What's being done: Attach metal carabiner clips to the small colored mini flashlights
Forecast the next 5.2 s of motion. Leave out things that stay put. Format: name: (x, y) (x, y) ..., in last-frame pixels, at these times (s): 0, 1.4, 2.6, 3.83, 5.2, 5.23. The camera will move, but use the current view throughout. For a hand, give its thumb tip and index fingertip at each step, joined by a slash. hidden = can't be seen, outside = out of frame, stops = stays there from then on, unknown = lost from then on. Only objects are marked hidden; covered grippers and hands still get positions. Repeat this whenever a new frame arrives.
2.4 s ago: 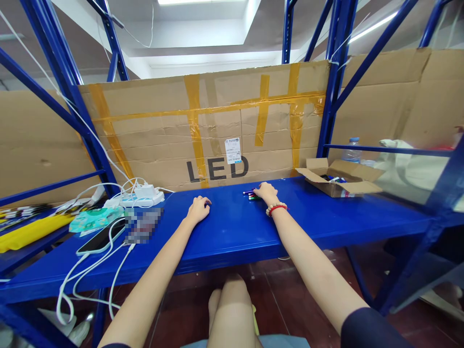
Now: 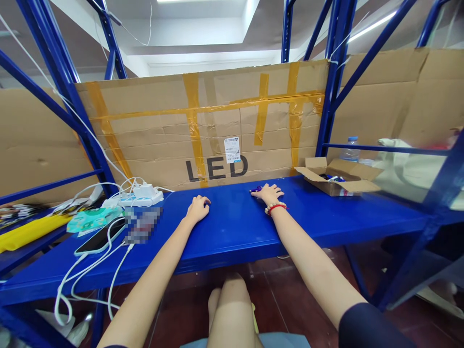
right hand: (251, 193)/(267, 188) (264, 188)/(267, 182) (249, 194)/(261, 184) (254, 191)/(261, 182) (248, 194)/(252, 189) (248, 194)/(252, 190)

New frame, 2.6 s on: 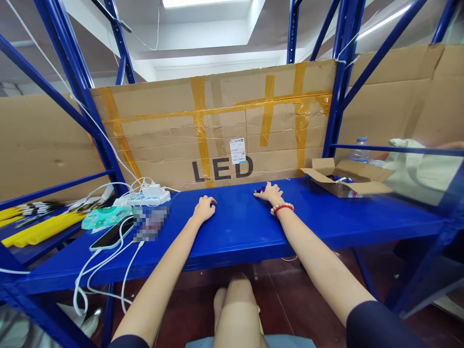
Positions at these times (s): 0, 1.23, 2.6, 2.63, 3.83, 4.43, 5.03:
green mini flashlight: hidden hidden hidden hidden (268, 195) (223, 201) (221, 196)
left hand: (212, 206)/(216, 205) (212, 205)/(217, 205) (213, 205)/(218, 204) (213, 205)/(218, 204) (213, 206)/(218, 205) (217, 193)/(219, 208) (221, 196)/(221, 197)
right hand: (255, 195)/(267, 185) (260, 192)/(267, 183) (254, 195)/(258, 190) (254, 194)/(258, 191) (268, 198)/(273, 192) (223, 205)/(222, 201) (220, 195)/(225, 206)

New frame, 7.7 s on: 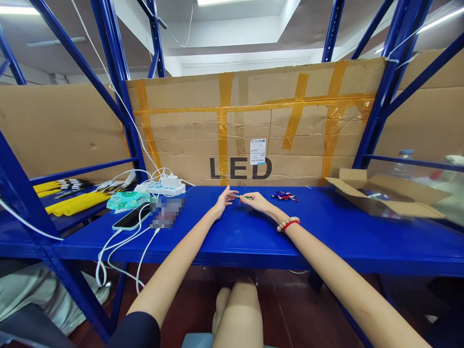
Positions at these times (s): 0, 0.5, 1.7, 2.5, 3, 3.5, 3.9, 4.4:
green mini flashlight: (247, 197) (244, 198) (241, 197) (239, 201) (237, 195) (235, 193) (234, 193) (235, 197)
left hand: (229, 184)/(240, 193) (226, 184)/(238, 191) (237, 191)/(236, 199) (235, 194)/(231, 204) unknown
right hand: (238, 197)/(239, 204) (238, 195)/(240, 204) (239, 199)/(237, 200) (237, 204)/(239, 208) (239, 196)/(240, 202) (246, 193)/(244, 193) (248, 193)/(247, 195) (239, 190)/(239, 194)

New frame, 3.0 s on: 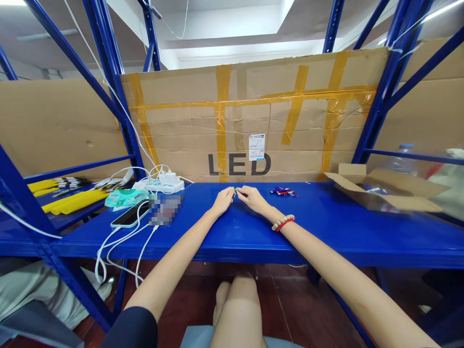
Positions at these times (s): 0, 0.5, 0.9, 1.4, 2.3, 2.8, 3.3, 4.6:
small metal carabiner clip: hidden (244, 188) (248, 189) (241, 188) (242, 198) (243, 203) hidden (241, 202)
right hand: (237, 192)/(239, 198) (245, 188)/(243, 189) (247, 189)/(246, 191) (238, 186)/(238, 190) (248, 197)/(247, 196) (248, 197)/(245, 196) (240, 204)/(241, 202) (242, 201)/(242, 202)

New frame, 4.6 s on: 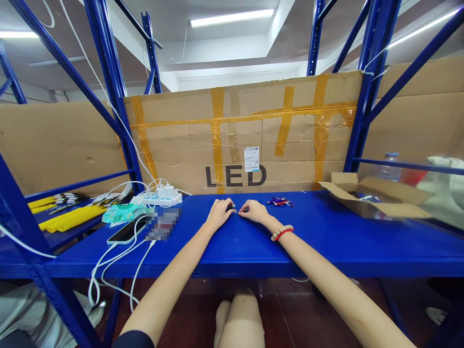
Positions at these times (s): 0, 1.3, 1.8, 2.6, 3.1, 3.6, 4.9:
small metal carabiner clip: (239, 214) (234, 205) hidden hidden hidden (236, 210) hidden
right hand: (240, 213)/(240, 214) (234, 205)/(234, 206) (235, 209)/(234, 203) (235, 215)/(237, 214) (236, 215)/(236, 215) (236, 210)/(236, 210) (238, 214)/(241, 213)

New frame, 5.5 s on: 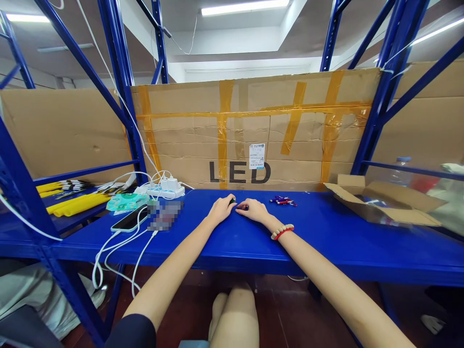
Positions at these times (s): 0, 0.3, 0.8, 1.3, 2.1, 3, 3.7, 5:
green mini flashlight: (232, 202) (232, 201) (233, 202) (233, 200) (237, 204) (236, 200) (236, 200) (241, 204)
right hand: (237, 210)/(237, 209) (237, 210)/(238, 210) (239, 201)/(238, 201) (237, 198)/(234, 198) (246, 201)/(246, 202) (240, 198)/(240, 199) (242, 194)/(242, 200) (242, 206)/(247, 210)

